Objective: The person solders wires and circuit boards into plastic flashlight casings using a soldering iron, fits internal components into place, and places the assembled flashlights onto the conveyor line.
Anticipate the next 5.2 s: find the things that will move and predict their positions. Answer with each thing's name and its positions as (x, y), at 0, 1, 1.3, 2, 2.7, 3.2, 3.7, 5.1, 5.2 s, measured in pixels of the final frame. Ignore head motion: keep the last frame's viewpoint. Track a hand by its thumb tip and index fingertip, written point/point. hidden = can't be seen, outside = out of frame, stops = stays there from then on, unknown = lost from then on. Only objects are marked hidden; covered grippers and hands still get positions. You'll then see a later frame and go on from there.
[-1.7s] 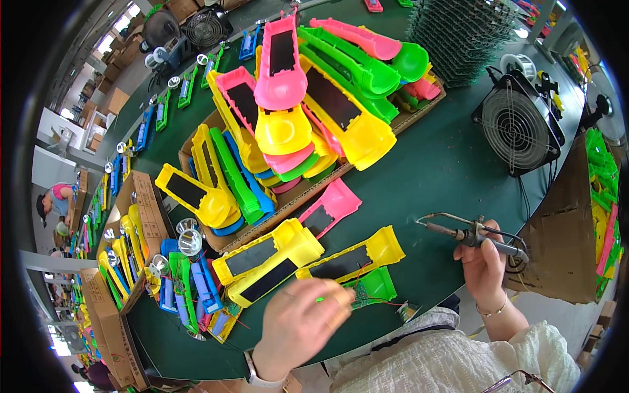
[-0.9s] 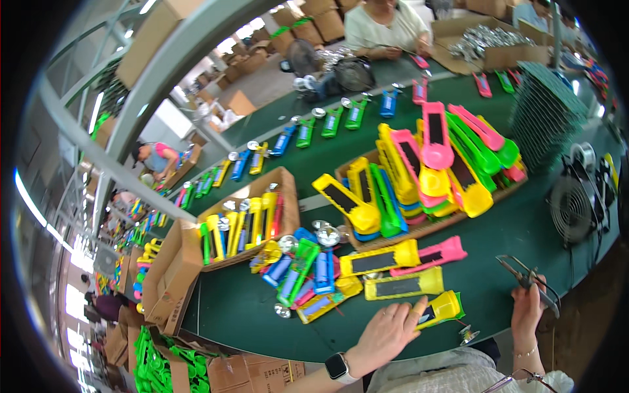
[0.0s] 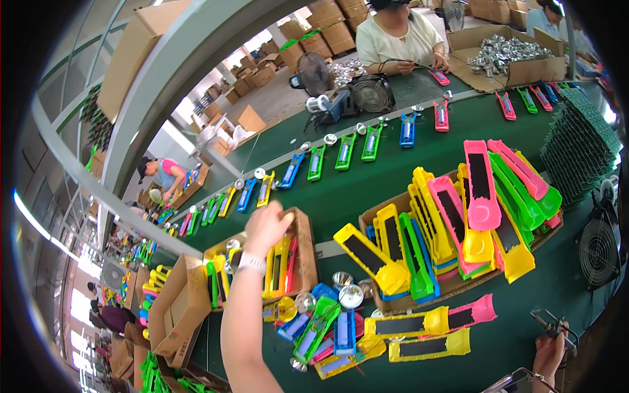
soldering iron with solder feed tube: (554, 329) (550, 329) (556, 328) (520, 356) (493, 355) (488, 359) (495, 354) (501, 352) (502, 350)
yellow flashlight casing with solar panel: (429, 347) (429, 347) (429, 347) (465, 351) (461, 349) (460, 349) (459, 349) (441, 352) (441, 352)
green flashlight base with battery and circuit: (316, 163) (432, 379) (440, 382) stops
left hand: (290, 218)/(275, 216) outside/(383, 386) (412, 378)/(418, 366) (418, 370)/(423, 362) (415, 369)/(421, 363) (415, 371)/(420, 364) (415, 370)/(419, 364) (438, 366)/(441, 363) (438, 365)/(441, 362)
right hand: (561, 336)/(564, 319) (558, 336)/(558, 326) (561, 336)/(562, 328) (529, 360)/(528, 349) (487, 363)/(492, 349) (478, 370)/(484, 360) (491, 364)/(495, 349) (513, 354)/(509, 345) (516, 353)/(511, 344)

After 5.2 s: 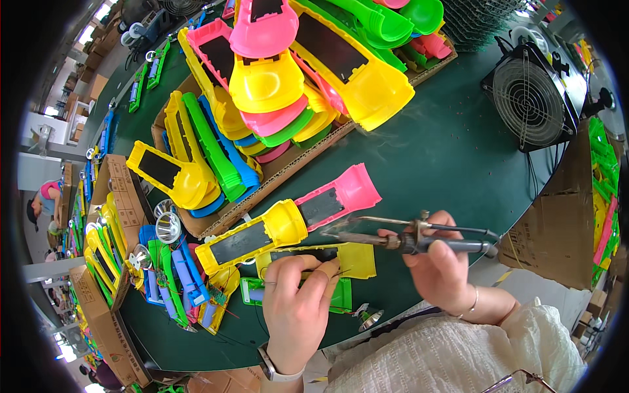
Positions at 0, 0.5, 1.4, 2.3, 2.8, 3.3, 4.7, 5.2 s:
soldering iron with solder feed tube: (415, 243) (442, 247) (421, 267) (432, 254) (444, 248) (447, 249) (424, 286) (436, 268)
yellow flashlight casing with solar panel: (319, 259) (319, 259) (319, 259) (319, 259) (319, 259) (322, 251) (325, 241) (325, 241)
green flashlight base with battery and circuit: (313, 294) (313, 294) (313, 294) (313, 294) (313, 294) (317, 288) (327, 277) (327, 277)
left hand: (328, 278)/(327, 274) (318, 285)/(315, 271) (324, 277)/(325, 272) (324, 277)/(321, 272) (319, 278)/(321, 270) (288, 305)/(286, 291) (329, 298)/(327, 299) (328, 298)/(328, 298)
right hand: (440, 246)/(427, 230) (469, 248)/(455, 232) (415, 277)/(427, 258) (453, 259)/(448, 242) (463, 252)/(455, 234) (469, 252)/(459, 237) (422, 296)/(432, 280) (453, 273)/(447, 257)

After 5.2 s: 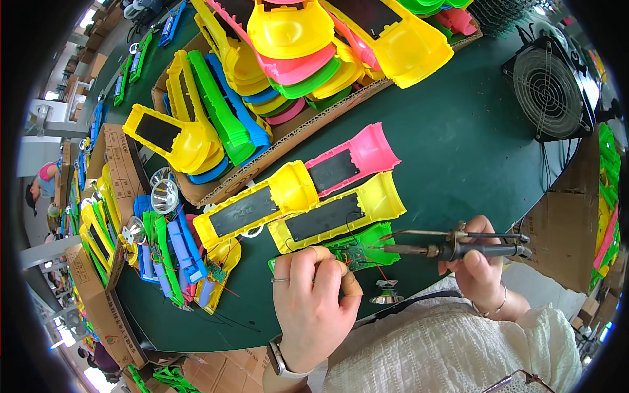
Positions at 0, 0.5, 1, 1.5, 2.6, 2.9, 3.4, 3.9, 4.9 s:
soldering iron with solder feed tube: (452, 251) (466, 236) (475, 225) (458, 245) (445, 251) (443, 250) (484, 207) (491, 195) (486, 179)
yellow flashlight casing with solar panel: (336, 215) (336, 215) (336, 215) (336, 215) (336, 215) (336, 215) (336, 215) (346, 204) (138, 237)
green flashlight base with battery and circuit: (343, 253) (343, 253) (343, 253) (343, 253) (343, 253) (343, 253) (343, 253) (343, 253) (132, 258)
left hand: (336, 278)/(337, 277) (337, 269)/(336, 269) (293, 318)/(304, 316) (338, 279)/(339, 280) (333, 275)/(342, 269) (335, 273)/(339, 274) (334, 276)/(340, 269) (316, 236)/(316, 208) (160, 271)/(127, 260)
right hand: (471, 257)/(463, 240) (489, 242)/(477, 225) (496, 229)/(486, 215) (476, 248)/(466, 232) (447, 260)/(452, 239) (443, 258)/(447, 239) (509, 212)/(493, 198) (513, 200)/(501, 190) (503, 188)/(497, 174)

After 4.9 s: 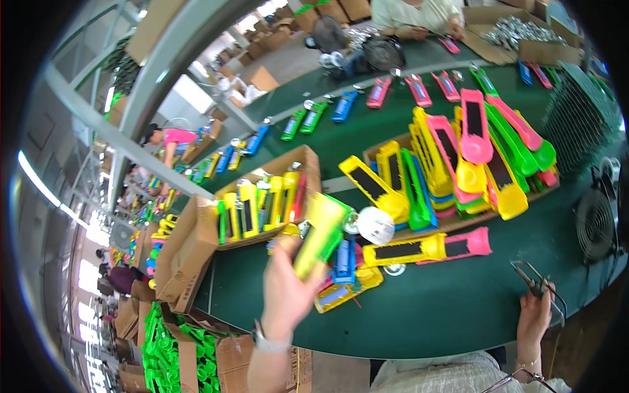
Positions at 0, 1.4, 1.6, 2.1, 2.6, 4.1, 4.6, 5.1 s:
soldering iron with solder feed tube: (538, 287) (541, 291) (543, 287) (543, 288) (542, 288) (490, 306) (478, 309) (493, 304)
yellow flashlight casing with solar panel: (404, 251) (404, 251) (404, 251) (410, 248) (435, 256) (451, 298) stops
green flashlight base with battery and circuit: (313, 118) (283, 102) (387, 216) (437, 323) stops
left hand: (320, 262)/(296, 242) (269, 135)/(261, 122) (334, 269)/(332, 240) (395, 271)/(396, 262) (419, 275)/(419, 269) (409, 309)/(413, 305) stops
right hand: (547, 294)/(546, 284) (550, 301)/(549, 285) (552, 294)/(551, 283) (550, 295)/(550, 290) (554, 296)/(551, 289) (483, 309)/(490, 301) (469, 315)/(477, 306) (489, 311)/(497, 304)

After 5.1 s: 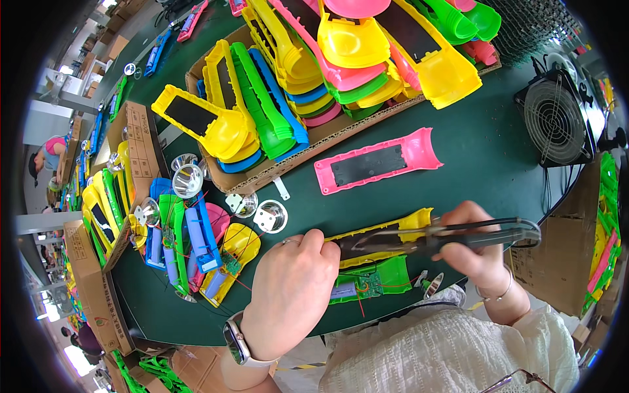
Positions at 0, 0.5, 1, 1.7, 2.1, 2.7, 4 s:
soldering iron with solder feed tube: (442, 239) (476, 216) (468, 213) (476, 233) (464, 234) (460, 234) (484, 236)
yellow flashlight casing with solar panel: (378, 241) (381, 239) (378, 237) (378, 237) (378, 237) (378, 237) (368, 228)
green flashlight base with battery and circuit: (364, 283) (364, 283) (364, 283) (364, 283) (364, 283) (364, 283) (349, 269)
left hand: (320, 264)/(320, 263) (322, 264)/(321, 263) (376, 273)/(370, 259) (367, 258)/(370, 252) (365, 258)/(368, 254) (366, 257)/(368, 253) (329, 289)/(337, 289)
right hand: (439, 251)/(447, 236) (501, 219)/(488, 207) (489, 217)/(478, 203) (497, 230)/(485, 219) (468, 236)/(467, 226) (463, 238)/(462, 229) (510, 232)/(496, 226)

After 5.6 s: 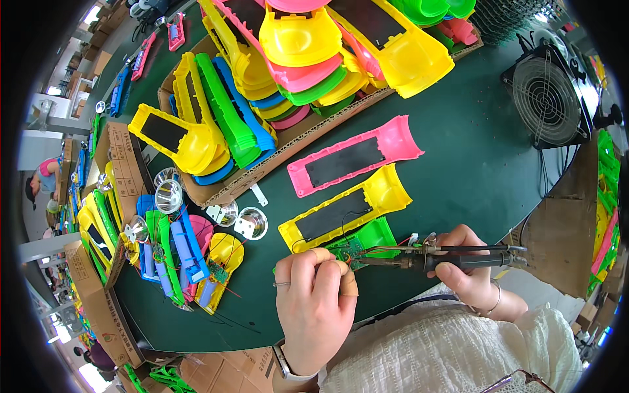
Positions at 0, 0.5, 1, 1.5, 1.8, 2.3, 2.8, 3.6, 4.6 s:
soldering iron with solder feed tube: (434, 260) (449, 244) (460, 238) (462, 228) (457, 246) (438, 258) (435, 260) (481, 216) (488, 185)
yellow flashlight casing with solar panel: (344, 210) (344, 210) (344, 210) (344, 210) (344, 210) (344, 210) (344, 210) (344, 210) (338, 253)
green flashlight base with battery and circuit: (346, 250) (346, 250) (341, 266) (331, 269) (331, 269) (331, 269) (331, 269) (331, 269) (357, 265)
left hand: (341, 276)/(339, 274) (341, 276)/(339, 274) (337, 267)/(334, 270) (299, 321)/(313, 322) (330, 299)/(334, 302) (333, 290)/(340, 288) (331, 290)/(340, 284) (330, 288)/(339, 281) (319, 289)/(304, 251)
right hand: (439, 268)/(443, 254) (469, 247)/(460, 233) (480, 239)/(471, 226) (486, 230)/(475, 218) (478, 251)/(467, 232) (446, 263)/(447, 247) (437, 272)/(441, 254) (503, 218)/(492, 205) (504, 191)/(496, 174)

